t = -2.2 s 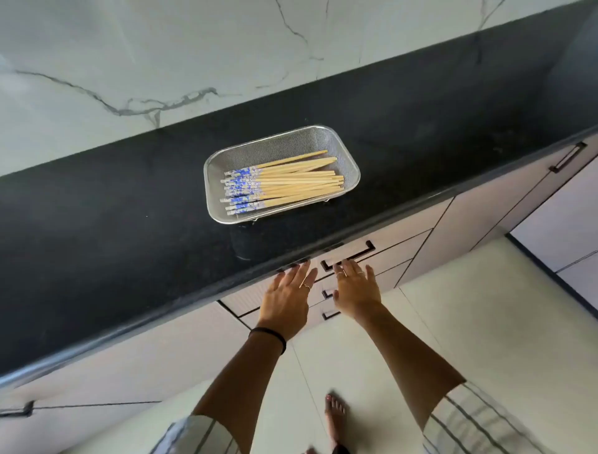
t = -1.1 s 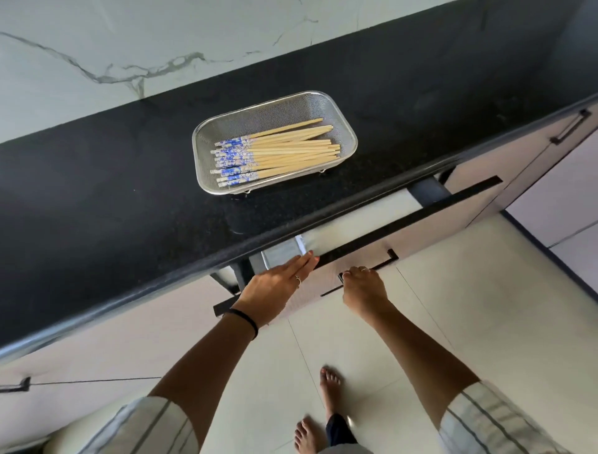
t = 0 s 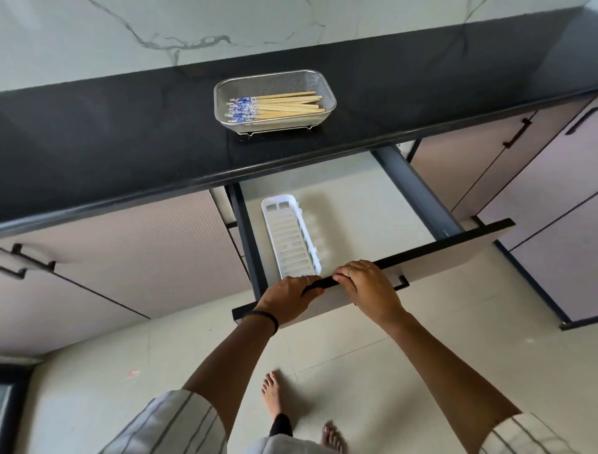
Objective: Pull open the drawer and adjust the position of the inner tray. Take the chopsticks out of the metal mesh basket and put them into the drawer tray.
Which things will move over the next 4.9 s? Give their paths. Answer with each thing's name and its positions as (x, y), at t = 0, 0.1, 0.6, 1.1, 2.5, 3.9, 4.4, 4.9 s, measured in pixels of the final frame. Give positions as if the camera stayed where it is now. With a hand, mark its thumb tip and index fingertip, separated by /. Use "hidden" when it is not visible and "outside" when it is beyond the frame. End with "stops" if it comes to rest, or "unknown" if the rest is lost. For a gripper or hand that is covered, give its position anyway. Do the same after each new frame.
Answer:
pinkish drawer with black handle: (353, 225) (357, 231) (366, 254) (357, 258) stops
white slotted plastic tray: (292, 241) (292, 241) (292, 241) (304, 275) (312, 285) stops
bunch of blue-patterned wooden chopsticks: hidden hidden hidden hidden hidden (277, 112) (276, 102) (294, 102)
left hand: (319, 286)/(323, 276) (325, 299)/(326, 290) (339, 341)/(337, 330) (326, 319)/(302, 313) (268, 222)/(255, 196) (241, 154)/(230, 120) stops
right hand: (336, 273)/(334, 275) (341, 286)/(340, 287) (354, 323)/(372, 340) (335, 310)/(335, 309) (269, 211)/(275, 199) (280, 127)/(283, 106) (292, 103)/(281, 92) (296, 122)/(300, 128)

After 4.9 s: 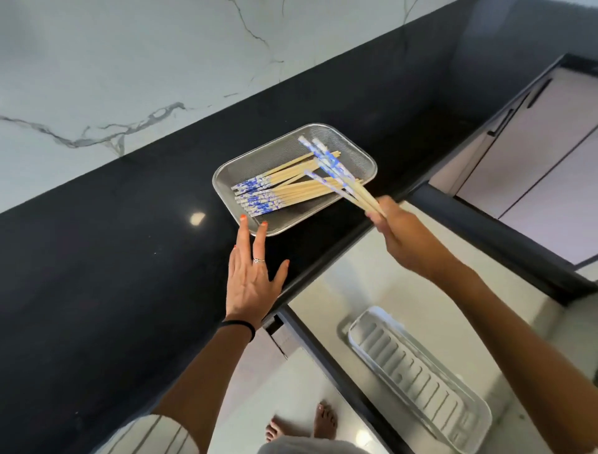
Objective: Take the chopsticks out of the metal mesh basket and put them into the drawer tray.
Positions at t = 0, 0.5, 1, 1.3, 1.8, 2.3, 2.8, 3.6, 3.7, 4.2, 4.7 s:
bunch of blue-patterned wooden chopsticks: (353, 187) (430, 365) (414, 377) (409, 377) (406, 375) (402, 381) stops
right hand: (371, 214)/(369, 216) (436, 374)/(432, 384) (418, 382)/(413, 395) (402, 382)/(410, 394) (406, 378)/(406, 386) (415, 381)/(405, 377) (411, 377)/(396, 382) (403, 381)/(395, 366) (403, 381)/(395, 366) (406, 334)/(399, 329) (345, 185)/(337, 178)

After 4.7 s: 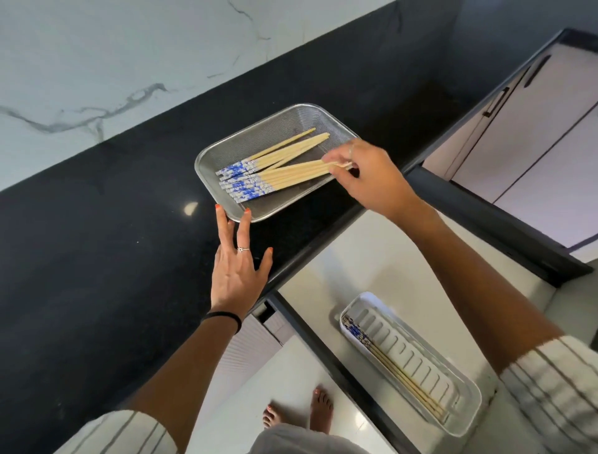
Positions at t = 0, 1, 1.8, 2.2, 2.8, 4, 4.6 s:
bunch of blue-patterned wooden chopsticks: (290, 175) (286, 165) (352, 155) (411, 305) (402, 353) (400, 354) (397, 354)
right hand: (332, 167)/(323, 160) (301, 164)/(279, 158) (358, 170)/(347, 176) (407, 312)/(400, 316) (396, 350)/(396, 350) (405, 346)/(396, 339) (397, 352)/(391, 340)

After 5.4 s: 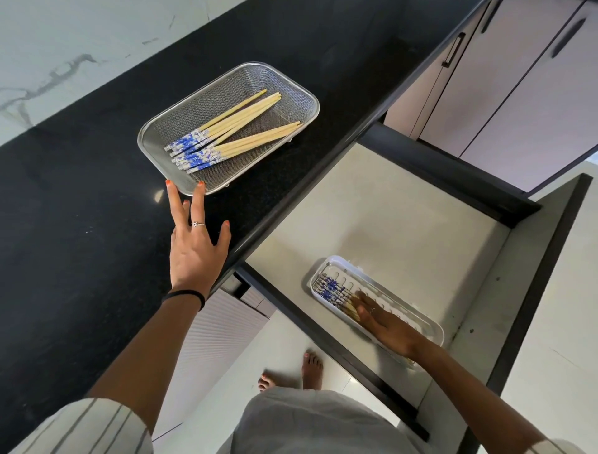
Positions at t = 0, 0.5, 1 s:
right hand: (357, 310)/(351, 295) (364, 321)/(355, 308) (360, 318)/(354, 306)

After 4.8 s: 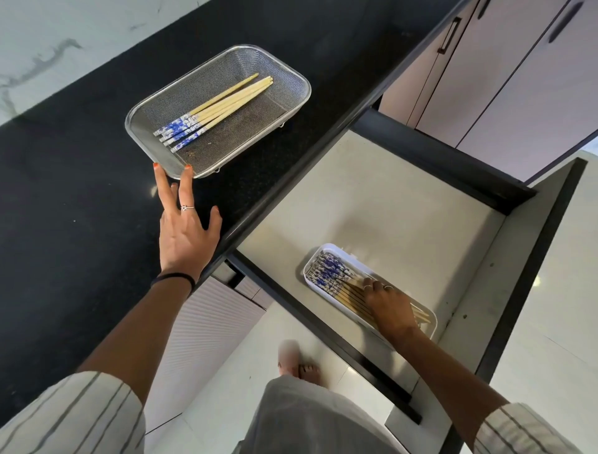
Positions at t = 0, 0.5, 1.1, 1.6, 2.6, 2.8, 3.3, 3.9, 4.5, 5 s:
right hand: (375, 302)/(372, 277) (377, 309)/(363, 285) (375, 306)/(363, 283) (376, 306)/(360, 289) (381, 306)/(374, 275) (377, 306)/(372, 273) (360, 304)/(346, 284) (368, 308)/(353, 283) (381, 312)/(355, 292) (376, 314)/(355, 290)

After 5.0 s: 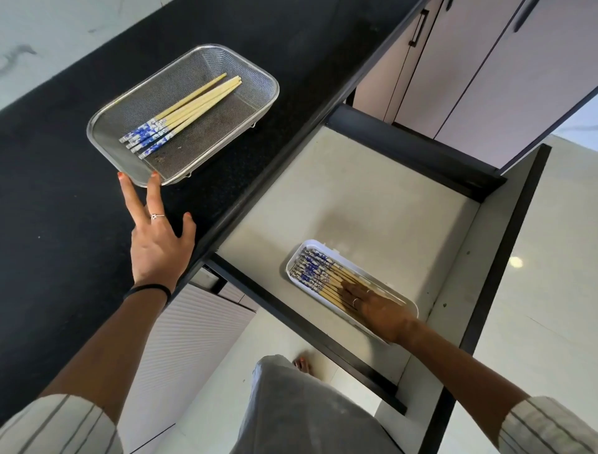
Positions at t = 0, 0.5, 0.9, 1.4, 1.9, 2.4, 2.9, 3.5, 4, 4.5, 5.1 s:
bunch of blue-patterned wooden chopsticks: hidden hidden hidden (181, 117) (181, 117) (195, 126) (194, 82) (346, 250) (355, 289) stops
right hand: (361, 310)/(339, 287) (355, 301)/(337, 285) (343, 293)/(333, 287) (273, 145)/(263, 135) (201, 138)/(183, 105) (210, 129)/(191, 115) (220, 93)/(197, 75) (353, 262)/(344, 263) (337, 288)/(340, 285) (342, 290)/(346, 294) (349, 279)/(346, 276)

